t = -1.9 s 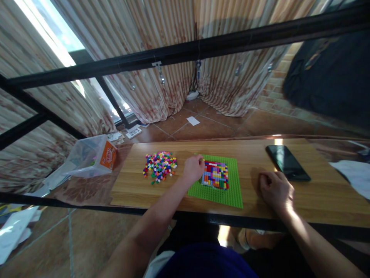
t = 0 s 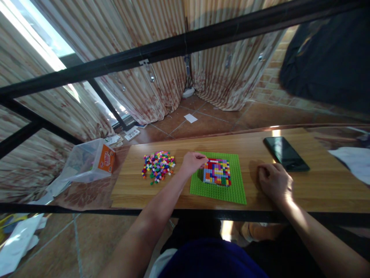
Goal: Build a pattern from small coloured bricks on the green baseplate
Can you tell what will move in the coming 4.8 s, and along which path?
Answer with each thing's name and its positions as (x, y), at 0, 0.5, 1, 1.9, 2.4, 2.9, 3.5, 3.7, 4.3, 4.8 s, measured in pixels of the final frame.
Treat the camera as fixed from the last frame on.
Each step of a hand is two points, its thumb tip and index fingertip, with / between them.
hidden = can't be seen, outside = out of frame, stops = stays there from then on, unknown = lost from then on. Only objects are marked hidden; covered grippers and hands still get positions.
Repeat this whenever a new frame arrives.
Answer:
left hand: (206, 161)/(208, 160) (206, 161)/(208, 159) (207, 160)/(208, 158) (201, 171)/(206, 164) (202, 167)/(207, 160) (203, 165)/(208, 159) (204, 164)/(211, 161) (204, 164)/(210, 163) (207, 166)/(213, 166) (210, 163)/(215, 162)

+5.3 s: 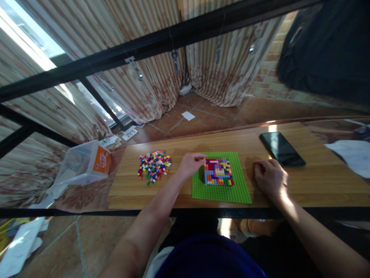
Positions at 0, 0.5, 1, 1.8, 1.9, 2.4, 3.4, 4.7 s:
green baseplate with brick pattern: (220, 176) (220, 176) (222, 175) (222, 178) (222, 178) (214, 177) (203, 175) (204, 173)
pile of small coloured bricks: (154, 165) (154, 165) (154, 165) (154, 165) (154, 165) (154, 165) (159, 176) (166, 178)
long yellow brick: (205, 162) (205, 162) (205, 163) (206, 164) (204, 165) (187, 162) stops
left hand: (204, 161)/(207, 157) (204, 161)/(207, 159) (205, 162)/(208, 160) (206, 162)/(208, 154) (205, 163)/(204, 154) (142, 184)/(143, 177) (152, 161)/(159, 158) (167, 164)/(172, 166)
right hand: (257, 165)/(255, 164) (257, 165)/(255, 164) (257, 165)/(255, 165) (257, 164)/(255, 163) (255, 163)/(254, 163) (208, 185)/(210, 167) (157, 162)/(157, 158) (185, 165)/(186, 168)

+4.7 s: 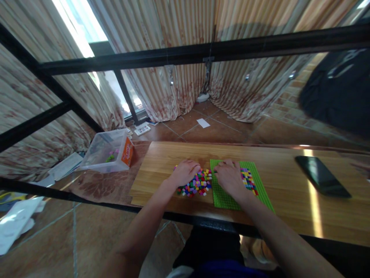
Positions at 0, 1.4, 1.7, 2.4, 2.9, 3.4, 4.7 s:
left hand: (200, 167)/(201, 170) (170, 162)/(172, 162) stops
right hand: (216, 172)/(215, 175) (229, 167)/(225, 167) (229, 166)/(224, 167) (227, 167)/(223, 161) (228, 164)/(222, 160) (209, 174)/(207, 173) (198, 173)/(197, 177)

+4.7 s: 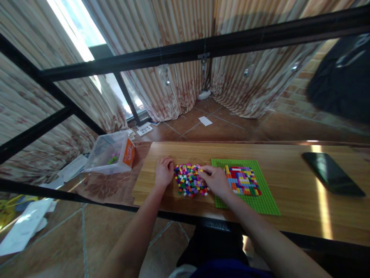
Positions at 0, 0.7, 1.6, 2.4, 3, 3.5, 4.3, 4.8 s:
right hand: (199, 172)/(198, 177) (199, 171)/(194, 171) (199, 176)/(198, 177) (240, 167)/(234, 164) (233, 166)/(225, 159) (234, 166)/(226, 158) (232, 166)/(227, 157) (215, 175)/(210, 178)

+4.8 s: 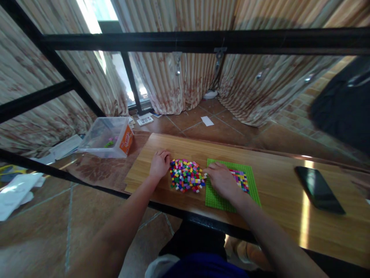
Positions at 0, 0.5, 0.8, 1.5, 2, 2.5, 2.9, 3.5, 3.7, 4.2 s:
right hand: (209, 174)/(204, 176) (207, 172)/(204, 175) (235, 167)/(231, 167) (229, 168)/(226, 169) (228, 168)/(226, 170) (229, 169)/(225, 169) (211, 178)/(207, 178) (206, 178)/(203, 178) stops

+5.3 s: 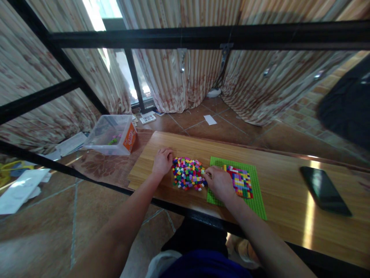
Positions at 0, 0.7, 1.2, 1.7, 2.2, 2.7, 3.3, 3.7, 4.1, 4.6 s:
right hand: (205, 174)/(205, 178) (206, 171)/(201, 170) (202, 172)/(198, 171) (216, 168)/(211, 164) (242, 167)/(237, 165) (236, 168)/(229, 167) (236, 167)/(226, 164) (236, 167)/(225, 167) (240, 167)/(233, 159) (208, 174)/(206, 177)

